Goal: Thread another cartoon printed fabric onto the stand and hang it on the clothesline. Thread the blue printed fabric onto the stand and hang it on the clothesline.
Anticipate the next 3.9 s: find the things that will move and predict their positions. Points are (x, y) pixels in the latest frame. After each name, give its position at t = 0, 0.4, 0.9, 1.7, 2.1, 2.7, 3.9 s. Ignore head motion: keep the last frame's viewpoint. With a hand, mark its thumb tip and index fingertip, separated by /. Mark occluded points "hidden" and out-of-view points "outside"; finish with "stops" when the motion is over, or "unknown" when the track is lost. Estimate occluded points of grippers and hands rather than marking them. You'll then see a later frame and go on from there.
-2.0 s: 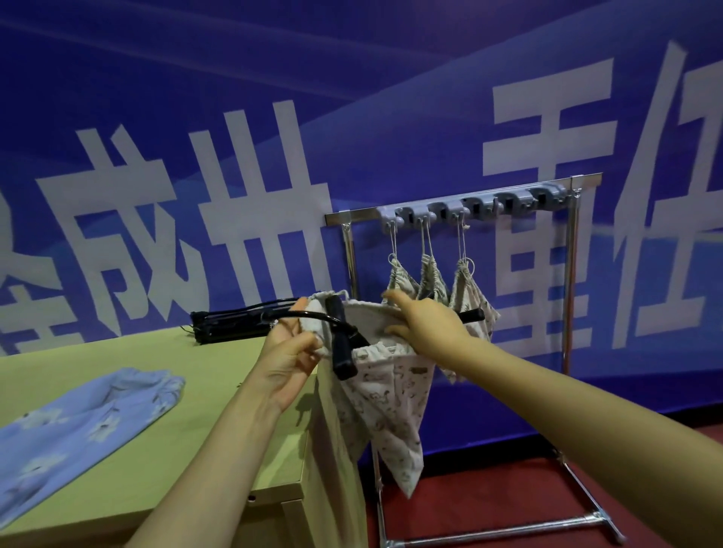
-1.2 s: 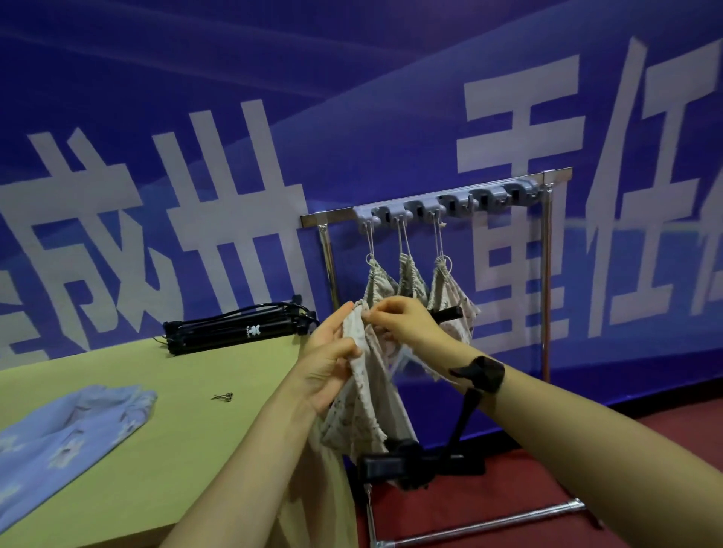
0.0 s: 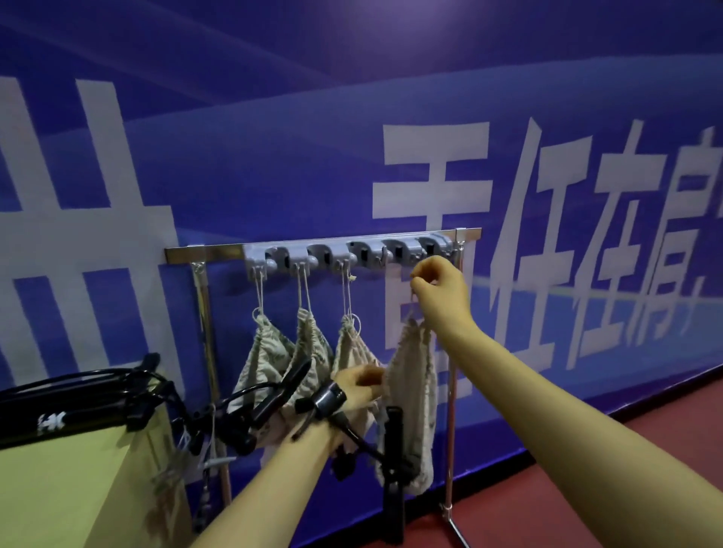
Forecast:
white cartoon printed drawstring bag: (411, 407) (400, 355) (387, 333) (386, 341) stops
black hand pump: (394, 466) (407, 398) (372, 368) (375, 383) stops
left hand: (383, 390)/(384, 377) (360, 311)/(368, 328) (382, 353)/(370, 348) (324, 364)/(319, 368) outside outside outside
right hand: (412, 282)/(406, 280) (388, 253)/(384, 247) (388, 237)/(386, 236) (316, 276)/(310, 274) outside outside (9, 496)/(9, 493)

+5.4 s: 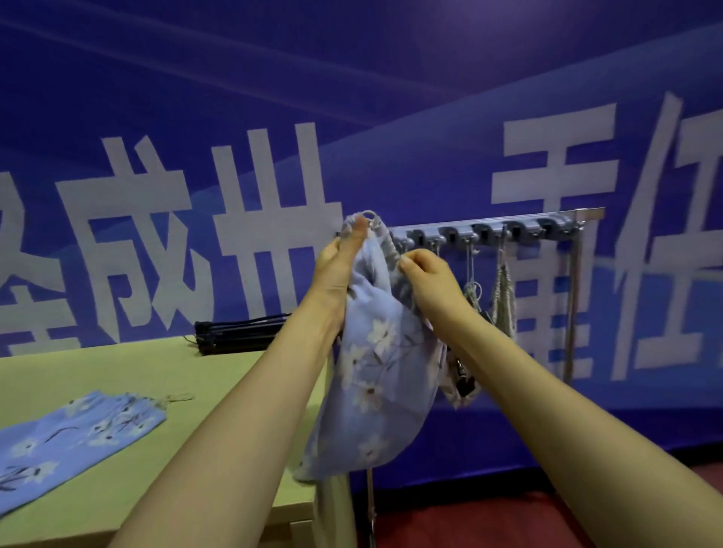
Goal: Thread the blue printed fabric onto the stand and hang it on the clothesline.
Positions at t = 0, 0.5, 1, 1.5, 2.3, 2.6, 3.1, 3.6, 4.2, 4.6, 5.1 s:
blue floral drawstring bag: (373, 362) (446, 335) (424, 405) (372, 438) (369, 444) (370, 453) (352, 442) (321, 397) (310, 391) (314, 396) (327, 405)
black hand pump with white logo: (239, 342) (239, 342) (239, 342) (239, 342) (239, 342) (239, 342) (239, 342) (239, 342) (265, 347) (275, 327) (275, 308)
left hand: (367, 220)/(378, 240) (394, 323)/(389, 319) (367, 344)/(375, 337) (355, 336)/(352, 350) (336, 402)/(362, 368) (334, 371)/(348, 364) (330, 374)/(335, 358) (290, 361)/(297, 351) (287, 363)/(293, 352) (278, 346)/(291, 353) (275, 306)/(292, 328)
right hand: (401, 256)/(398, 271) (457, 250)/(450, 265) (453, 304)/(447, 313) (367, 378)/(367, 383) (375, 392)/(376, 401) (358, 399)/(365, 410) (361, 394)/(357, 412) (313, 318)/(315, 317) (293, 352)/(301, 333) (294, 332)/(302, 315) (329, 312)/(329, 286)

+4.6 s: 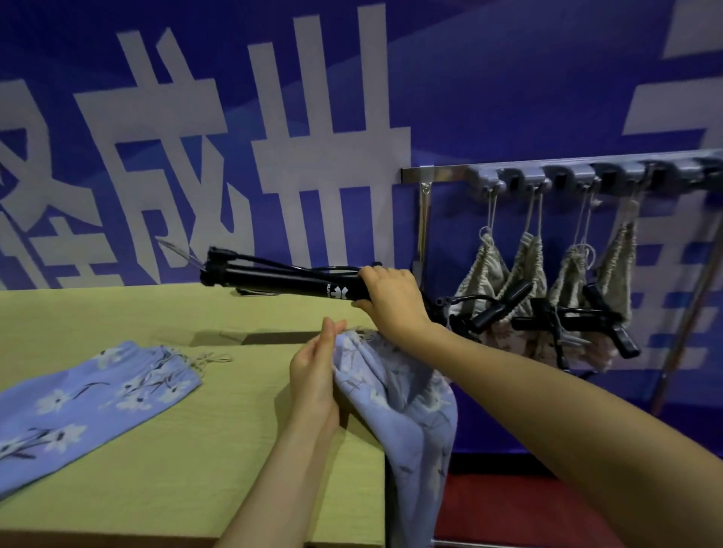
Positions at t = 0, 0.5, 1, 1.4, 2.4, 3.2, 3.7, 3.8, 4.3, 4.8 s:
blue floral drawstring bag: (409, 429) (418, 423) (432, 466) (442, 465) (427, 459) (491, 472) (493, 446) (505, 454) (496, 450) (526, 421)
black hand pump with white logo: (328, 287) (334, 268) (411, 302) (462, 258) (471, 240) (488, 324) (589, 342) (602, 328) (623, 408) (717, 454)
left hand: (334, 316)/(349, 323) (335, 265)/(356, 295) (358, 277)/(372, 325) (370, 290)/(390, 347) (377, 339)/(374, 310) (446, 320)/(430, 275) (458, 303)/(446, 270) (460, 298)/(451, 269) (498, 331)/(493, 292) (542, 327)/(549, 287)
right hand: (350, 295)/(360, 274) (405, 277)/(409, 241) (409, 344)/(410, 347) (482, 223)/(472, 224) (440, 207)/(460, 180) (480, 373)/(475, 326) (547, 373)/(578, 412) (571, 353)/(603, 381) (493, 307)/(507, 291) (569, 284)/(585, 308)

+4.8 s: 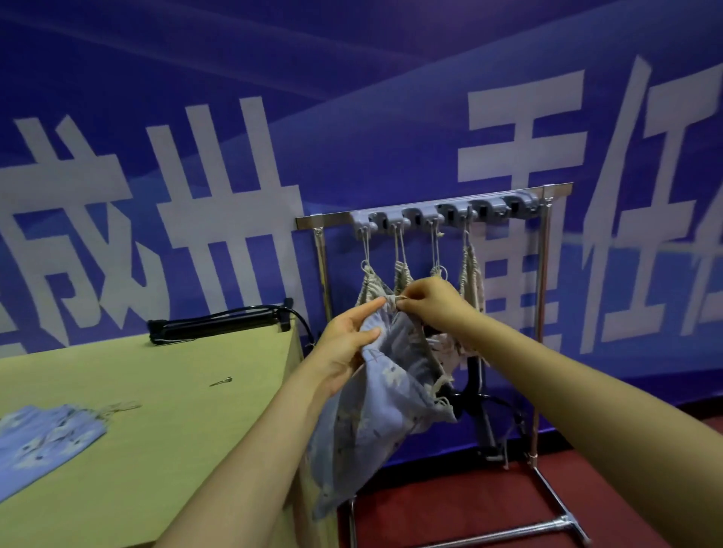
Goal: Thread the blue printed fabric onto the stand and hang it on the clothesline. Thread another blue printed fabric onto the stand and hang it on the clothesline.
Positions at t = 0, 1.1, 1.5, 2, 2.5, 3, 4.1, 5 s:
blue floral drawstring bag: (373, 407) (479, 438) (521, 392) (523, 309) (523, 295) (526, 292) (501, 293) (501, 293)
black hand pump with white logo: (472, 401) (455, 467) (437, 405) (482, 340) (475, 310) (481, 306) (498, 312) (498, 312)
blue floral drawstring bag: (43, 443) (43, 443) (43, 443) (43, 443) (43, 443) (43, 443) (43, 443) outside
left hand: (377, 334)/(384, 304) (453, 364)/(465, 366) (462, 329)/(477, 352) (486, 274)/(506, 293) (488, 260)/(501, 274) (489, 254)/(506, 268) (255, 338)/(263, 355) (102, 415)/(68, 425)
right hand: (394, 300)/(406, 316) (416, 271)/(413, 281) (475, 247)/(467, 254) (488, 211)/(484, 215) (499, 204)/(494, 207) (509, 209)/(504, 211) (269, 312)/(276, 321) (233, 374)/(233, 371)

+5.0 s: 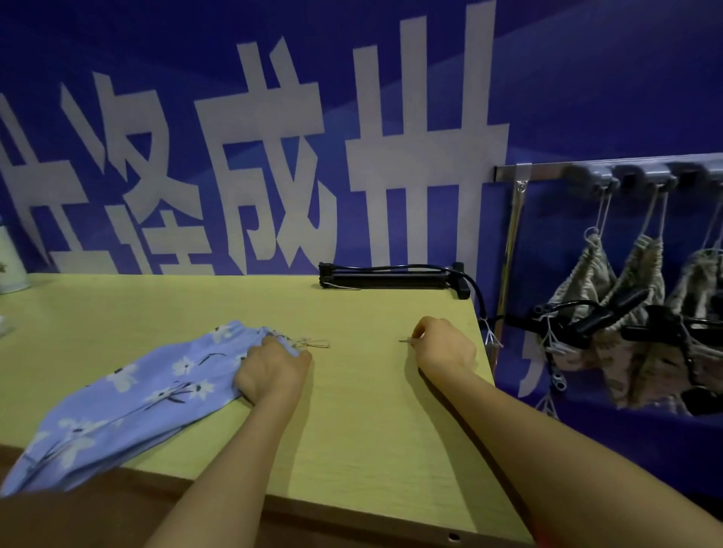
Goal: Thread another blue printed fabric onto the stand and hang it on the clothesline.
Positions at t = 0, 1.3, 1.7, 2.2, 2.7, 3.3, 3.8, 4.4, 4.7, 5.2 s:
blue floral drawstring bag: (141, 401) hidden hidden hidden hidden hidden hidden outside (576, 287) (484, 275)
left hand: (300, 347)/(270, 349) (451, 326)/(434, 353) (419, 329)/(423, 341) (616, 263)/(585, 294) (699, 273)/outside (516, 300)/(518, 333) (501, 299)/(494, 331) (433, 321)/(424, 345) (419, 310)/(409, 328) (417, 305)/(408, 325)
right hand: (422, 336)/(418, 332) (445, 336)/(437, 357) (460, 337)/(443, 349) (595, 288)/(589, 292) outside (674, 299)/(642, 294) (557, 373)/(518, 364) (482, 268)/(472, 263) (432, 287)/(436, 274) (408, 289)/(427, 255)

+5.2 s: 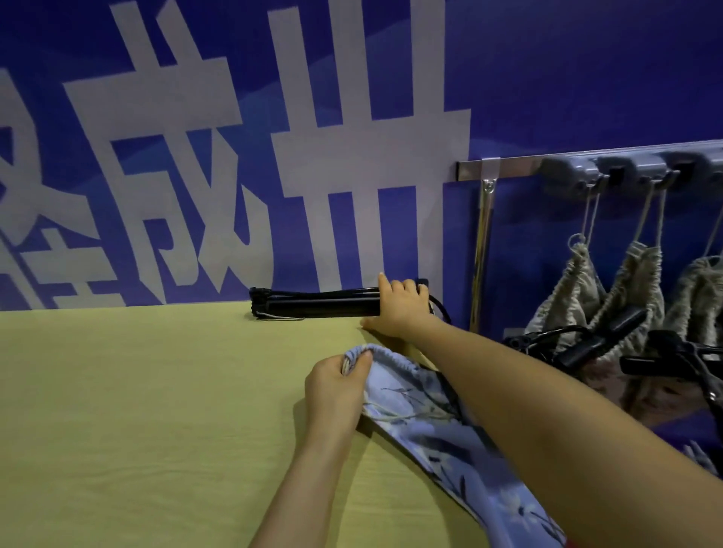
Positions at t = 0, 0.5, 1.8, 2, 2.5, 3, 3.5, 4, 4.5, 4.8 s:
blue floral drawstring bag: (446, 446) (475, 447) outside outside outside outside outside outside outside outside
black hand pump: (339, 304) (324, 294) (465, 350) (486, 358) (667, 247) outside outside outside hidden hidden
left hand: (366, 349)/(354, 383) (383, 352)/(355, 383) (408, 324)/(432, 370) (422, 336)/(445, 380) (393, 418)/(408, 430) (506, 341)/(523, 373) (586, 341)/(576, 368) (531, 366)/(539, 395) (534, 365)/(530, 402) (544, 335)/(547, 377)
right hand: (360, 318)/(384, 272) (353, 301)/(365, 284) (496, 390)/(464, 416) (519, 320)/(472, 353) (635, 200)/(645, 174) outside outside outside unknown

